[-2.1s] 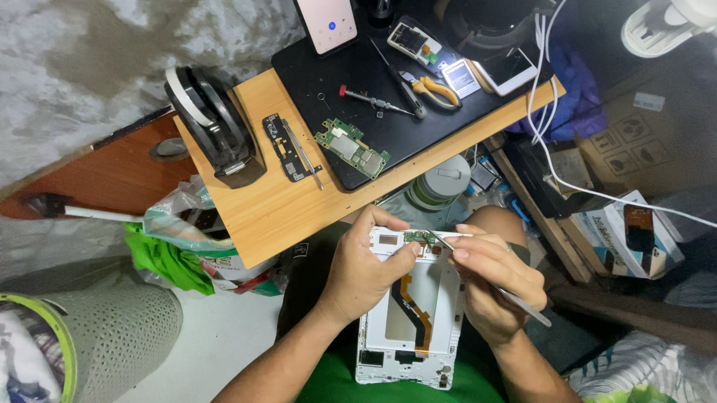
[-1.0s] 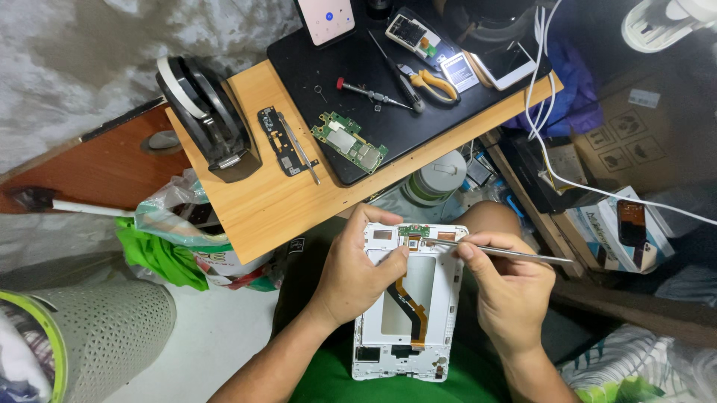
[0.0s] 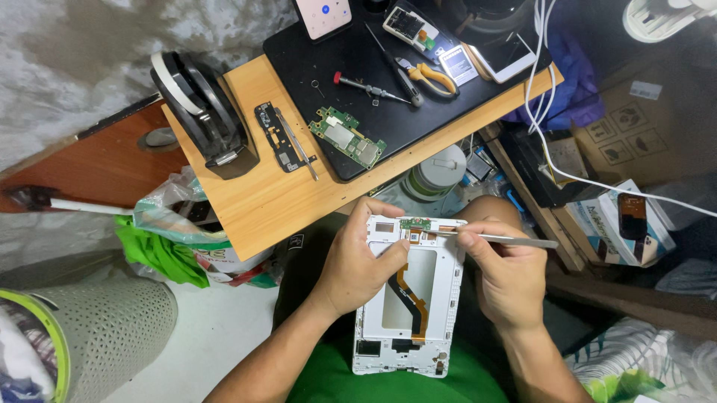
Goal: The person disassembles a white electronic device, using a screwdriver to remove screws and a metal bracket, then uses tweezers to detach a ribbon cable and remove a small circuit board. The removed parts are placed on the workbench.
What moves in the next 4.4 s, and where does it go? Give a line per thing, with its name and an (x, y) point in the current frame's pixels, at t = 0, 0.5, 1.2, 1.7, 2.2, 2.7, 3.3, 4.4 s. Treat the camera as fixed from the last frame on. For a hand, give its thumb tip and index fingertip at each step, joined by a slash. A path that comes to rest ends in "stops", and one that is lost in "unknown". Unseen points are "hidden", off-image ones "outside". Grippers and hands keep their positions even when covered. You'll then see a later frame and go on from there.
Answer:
long metal tweezers: (493, 238) (484, 237) (475, 238) (491, 254) (512, 250) (525, 245) (511, 244) (509, 240)
right hand: (463, 238)/(461, 231) (455, 234)/(451, 229) (450, 242)/(445, 235) (455, 258)/(457, 244) (473, 252)/(477, 239) (486, 241)/(497, 235) (480, 243)/(489, 235) (482, 243)/(486, 234)

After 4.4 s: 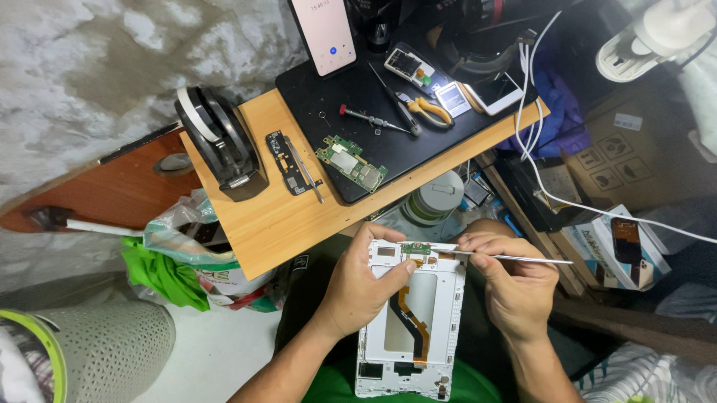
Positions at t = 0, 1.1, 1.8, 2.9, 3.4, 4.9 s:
long metal tweezers: (502, 256) (501, 256) (497, 245) (489, 235) (491, 235) (444, 261)
right hand: (476, 260)/(480, 251) (477, 257)/(481, 250) (477, 245)/(478, 241) (474, 237)/(472, 237) (473, 238)/(471, 237) (438, 262)/(433, 237)

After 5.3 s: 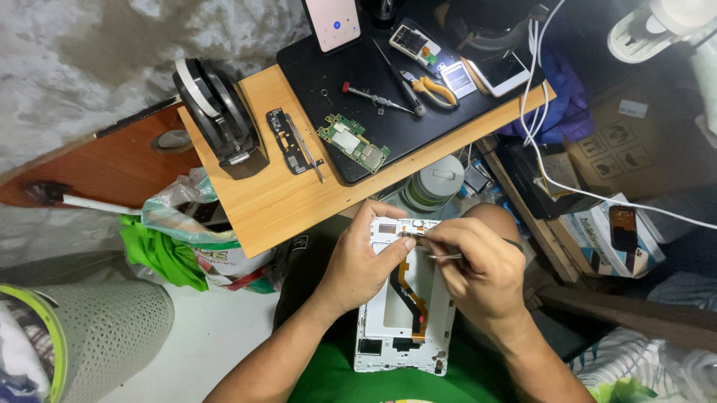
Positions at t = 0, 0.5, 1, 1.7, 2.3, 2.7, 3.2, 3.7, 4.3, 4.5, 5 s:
long metal tweezers: (447, 256) (459, 259) (442, 285) (431, 253) (471, 258) (492, 219) (474, 233) (459, 249) (491, 218) (490, 221) (478, 230)
small green circuit board: (413, 234) (415, 234) (415, 237) (411, 233) (444, 217) (434, 215) (420, 226) (419, 227) (436, 214) (435, 214) (430, 220)
right hand: (433, 243)/(434, 231) (431, 240)/(438, 232) (430, 244)/(436, 235) (417, 243)/(421, 227) (455, 217)/(459, 208) (450, 217)/(448, 207) (436, 231)/(433, 219) (429, 234)/(427, 221) (450, 226)/(442, 209) (447, 228)/(440, 209) (439, 229)/(441, 212)

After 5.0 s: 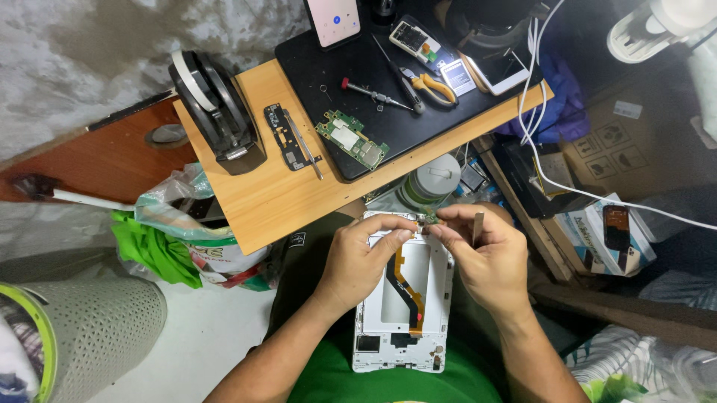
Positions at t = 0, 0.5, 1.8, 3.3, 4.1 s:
white tablet frame with orange ribbon cable: (403, 293) (404, 293) (387, 289) (402, 292) (401, 291)
long metal tweezers: (477, 229) (490, 221) (347, 73) (425, 251) (432, 282)
small green circuit board: (430, 219) (434, 218) (339, 99) stops
left hand: (405, 231)/(412, 226) (403, 226)/(404, 229) (387, 240)/(390, 231) (393, 224)/(392, 202) (390, 224)/(392, 205)
right hand: (439, 228)/(440, 211) (449, 222)/(442, 214) (340, 83)/(349, 83) (427, 241)/(419, 226) (422, 249)/(420, 239)

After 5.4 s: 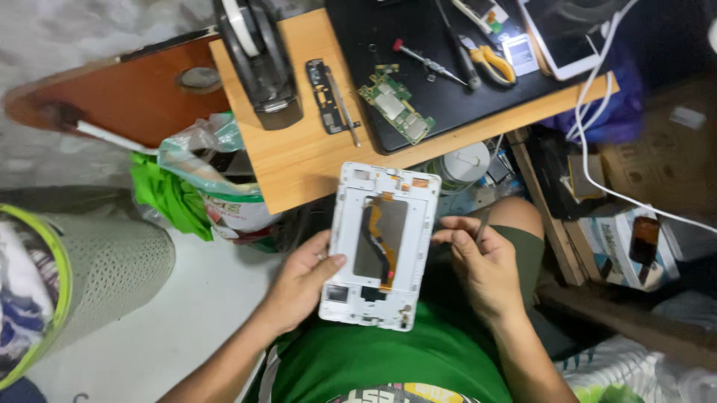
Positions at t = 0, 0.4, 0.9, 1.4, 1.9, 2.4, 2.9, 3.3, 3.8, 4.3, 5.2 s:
white tablet frame with orange ribbon cable: (380, 246) (165, 226) (214, 184) (225, 159) (217, 171) stops
long metal tweezers: (482, 228) (461, 230) (452, 229) (448, 231) (445, 224) (333, 158) (301, 116) (314, 140) stops
large green motherboard with metal shields: (397, 109) (397, 109) (397, 109) (397, 109) (397, 109) (397, 109) (397, 109) (397, 109) (386, 121) (419, 189) (428, 213)
left hand: (343, 259)/(356, 241) (140, 240)/(143, 213) (203, 165)/(200, 167) (202, 151)/(205, 150) (226, 225)/(236, 194) (230, 225)/(231, 221) (251, 201)/(248, 193) (255, 221)/(251, 195) (301, 254)/(298, 233) (380, 186)/(393, 165) (410, 213)/(417, 199)
right hand: (457, 232)/(445, 221) (437, 234)/(429, 227) (432, 245)/(426, 237) (428, 242)/(422, 233) (428, 230)/(428, 220) (347, 172)/(342, 158) (310, 143)/(305, 117) (350, 152)/(350, 137) (397, 152)/(420, 122) (442, 219)/(464, 179) (444, 235)/(458, 205)

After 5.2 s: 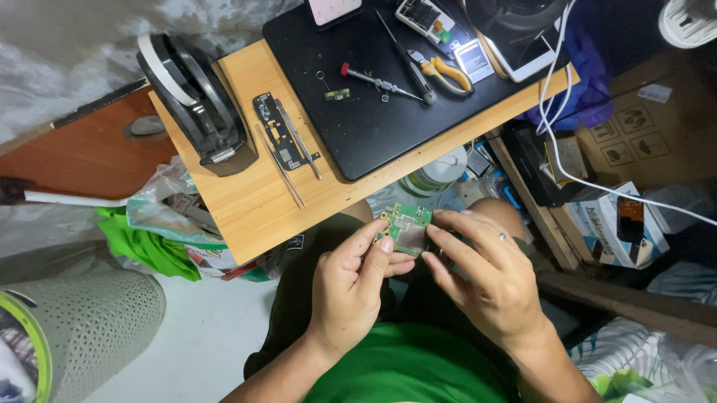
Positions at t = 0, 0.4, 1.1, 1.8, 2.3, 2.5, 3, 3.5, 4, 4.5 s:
left hand: (388, 240)/(396, 220) (392, 245)/(399, 225) (397, 247)/(401, 224) (397, 247)/(405, 226) (393, 248)/(401, 227) (391, 245)/(400, 225) (393, 244)/(395, 218) (404, 261)/(406, 229) (399, 260)/(405, 254) (400, 262)/(403, 259)
right hand: (426, 257)/(435, 228) (427, 267)/(430, 236) (430, 271)/(430, 239) (428, 274)/(428, 240) (418, 277)/(415, 245) (417, 272)/(419, 243) (414, 249)/(421, 225) (413, 254)/(419, 227) (409, 268)/(413, 239) (406, 272)/(412, 249)

